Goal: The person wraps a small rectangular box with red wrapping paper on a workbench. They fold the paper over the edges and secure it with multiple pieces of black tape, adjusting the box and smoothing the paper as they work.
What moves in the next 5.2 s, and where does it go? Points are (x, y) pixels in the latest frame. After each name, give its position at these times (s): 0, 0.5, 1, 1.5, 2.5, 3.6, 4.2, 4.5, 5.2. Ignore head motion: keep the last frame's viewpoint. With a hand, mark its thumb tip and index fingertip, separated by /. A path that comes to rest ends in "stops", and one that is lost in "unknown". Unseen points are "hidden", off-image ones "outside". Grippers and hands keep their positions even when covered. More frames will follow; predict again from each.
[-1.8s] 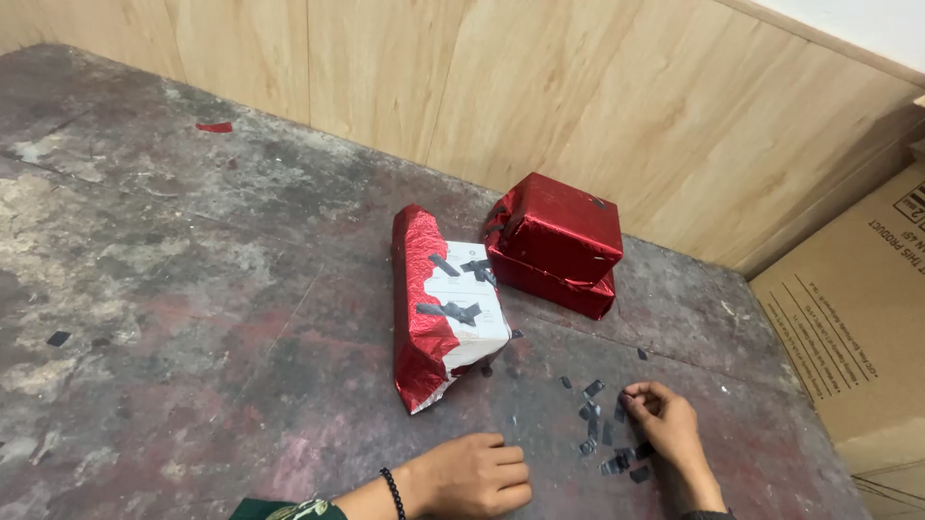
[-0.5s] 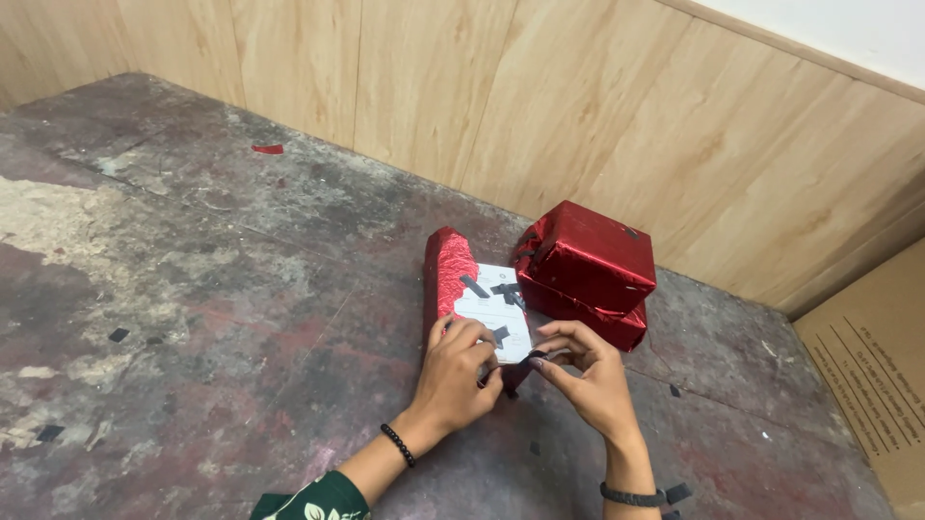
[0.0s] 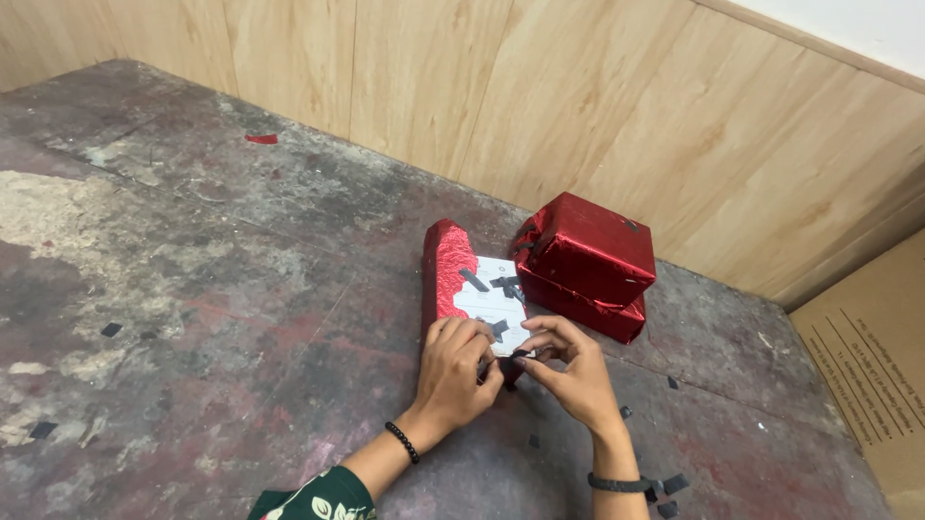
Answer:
short piece of black tape: (520, 354) (508, 347) (508, 346) (500, 341) (499, 338) (525, 339) stops
left hand: (495, 363)/(486, 360) (498, 361)/(488, 354) (501, 365)/(504, 324) (498, 360)/(499, 315) (499, 360)/(500, 324) (406, 352)/(410, 338) (445, 381)/(447, 371) (465, 406)/(472, 383) (462, 427)/(472, 389)
right hand: (519, 363)/(525, 325) (510, 360)/(520, 314) (509, 360)/(522, 312) (515, 342)/(541, 308) (509, 349)/(535, 293) (500, 402)/(501, 403) (524, 404)/(529, 384) (509, 417)/(505, 386) (506, 383)/(504, 371)

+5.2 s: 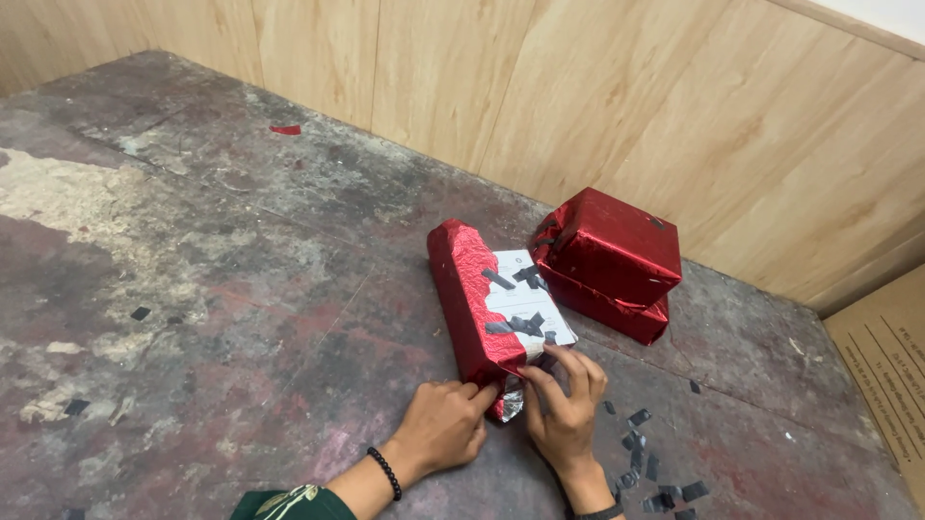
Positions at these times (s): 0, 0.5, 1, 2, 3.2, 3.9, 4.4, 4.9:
left hand: (480, 422)/(491, 385) (486, 409)/(491, 393) (492, 391)/(500, 373) (493, 384)/(495, 369) (497, 374)/(505, 355) (497, 373)/(504, 353) (501, 367)/(504, 356) (505, 367)/(512, 356)
right hand: (526, 381)/(525, 369) (522, 382)/(521, 370) (529, 382)/(524, 368) (510, 386)/(514, 369) (512, 380)/(513, 368) (517, 367)/(524, 355) (582, 402)/(592, 377) (705, 485)/(709, 480)

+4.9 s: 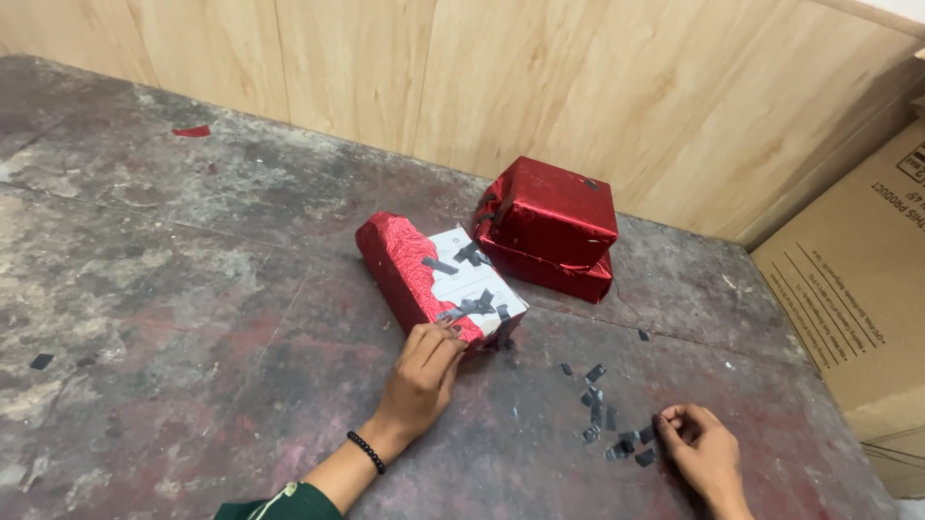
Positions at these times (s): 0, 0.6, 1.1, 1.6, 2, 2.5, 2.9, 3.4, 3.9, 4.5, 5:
strip of black tape: (649, 432) (647, 416) (487, 358) (472, 355) (475, 353) (477, 353) (476, 358) hidden hidden hidden hidden
right hand: (664, 424)/(668, 418) (669, 418)/(670, 412) (499, 364)/(503, 345) (481, 365)/(487, 359) (484, 355)/(486, 352) (478, 358)/(480, 365) (482, 362)/(483, 371) (480, 371)/(478, 357) (477, 365)/(475, 363) (477, 368)/(479, 370) (478, 358)/(478, 373)

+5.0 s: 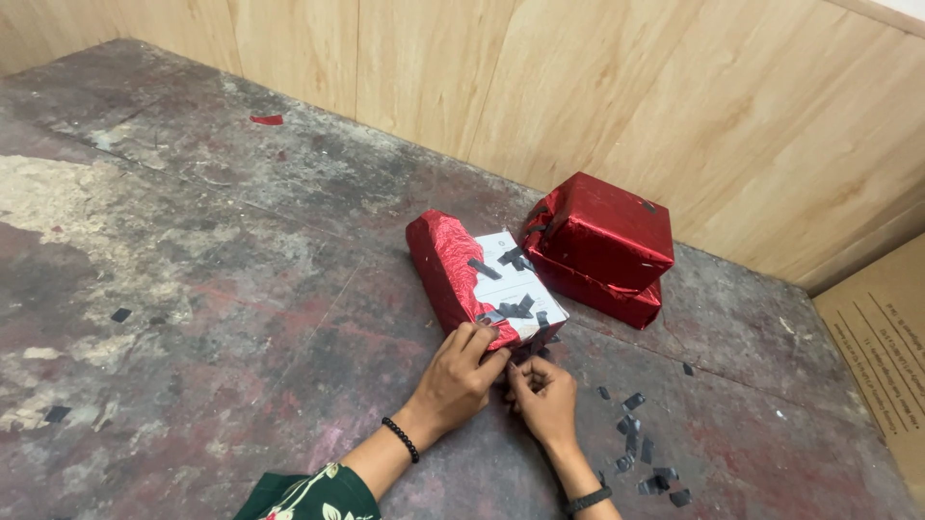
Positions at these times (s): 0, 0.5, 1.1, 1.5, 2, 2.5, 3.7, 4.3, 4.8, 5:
strip of black tape: (633, 402) (633, 402) (633, 402) (633, 402) (633, 402) (633, 402) (635, 405) (635, 404) (618, 375) (575, 364)
right hand: (513, 365)/(511, 380) (508, 366)/(512, 381) (513, 363)/(513, 382) (511, 369)/(528, 364) (515, 372)/(523, 360) (522, 362)/(532, 359) (650, 401)/(656, 395) (649, 402)/(656, 400) (641, 378)/(640, 372) (586, 367)/(598, 349)

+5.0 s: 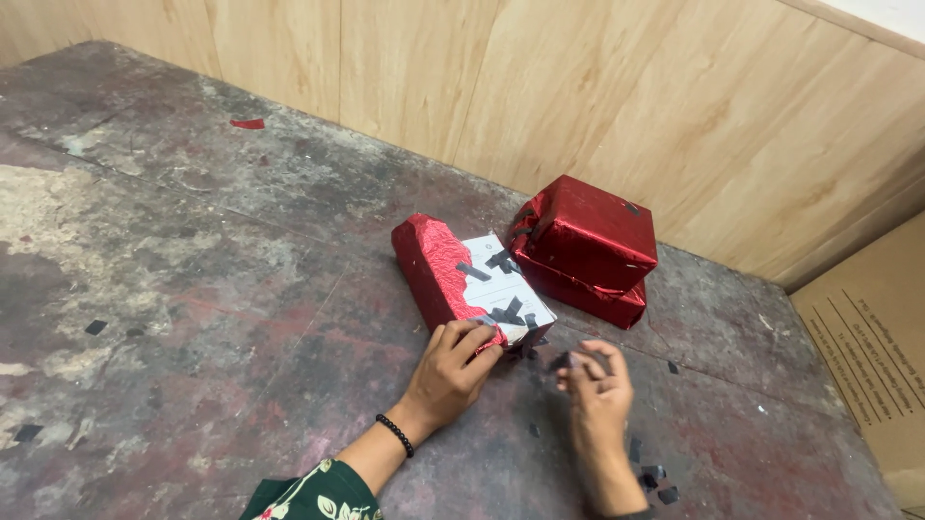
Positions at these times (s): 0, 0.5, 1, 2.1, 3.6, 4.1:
strip of black tape: (564, 361) (512, 350) (513, 351) (507, 344) hidden hidden
left hand: (489, 359)/(497, 344) (488, 362)/(494, 343) (490, 364)/(507, 344) (494, 363)/(500, 339) (498, 384)/(511, 361) (589, 467)/(598, 454)
right hand: (575, 364)/(586, 345) (526, 359)/(540, 355) (517, 355)/(529, 352) (514, 348)/(521, 354) (588, 370)/(588, 377) (648, 417)/(646, 401)

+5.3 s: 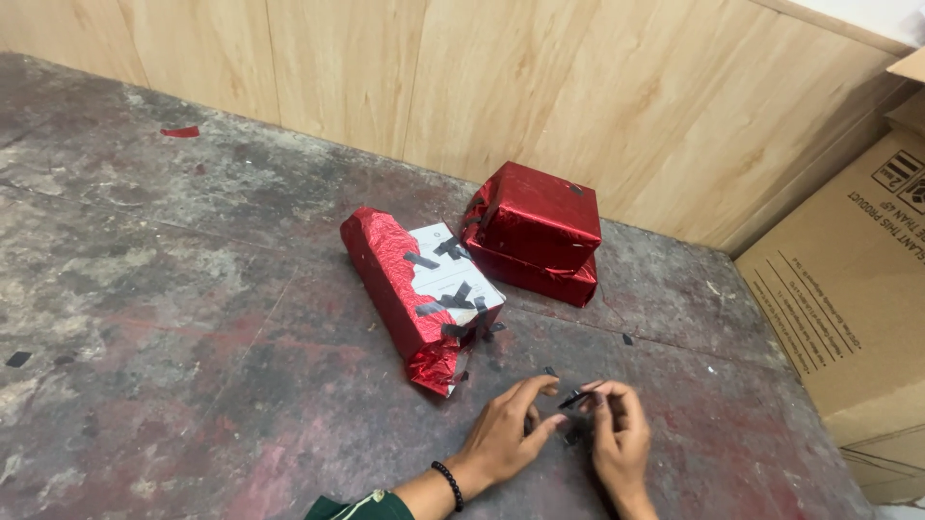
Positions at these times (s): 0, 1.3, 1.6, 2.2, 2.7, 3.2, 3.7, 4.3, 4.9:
strip of black tape: (574, 399) (518, 349) (487, 352) (477, 367) (490, 353) (496, 355) (447, 334) (444, 334) (440, 324)
left hand: (553, 417)/(551, 384) (425, 387)/(426, 376) (428, 384)/(432, 369) (429, 388)/(431, 373) (429, 384)/(429, 371) (431, 374)/(431, 360) (431, 371)/(430, 356) (427, 360)/(427, 346) (435, 359)/(432, 324)
right hand: (598, 398)/(594, 390) (515, 348)/(531, 336) (488, 368)/(504, 346) (480, 381)/(478, 361) (498, 355)/(497, 345) (510, 350)/(500, 346) (456, 362)/(462, 338) (452, 347)/(466, 327) (446, 340)/(450, 321)

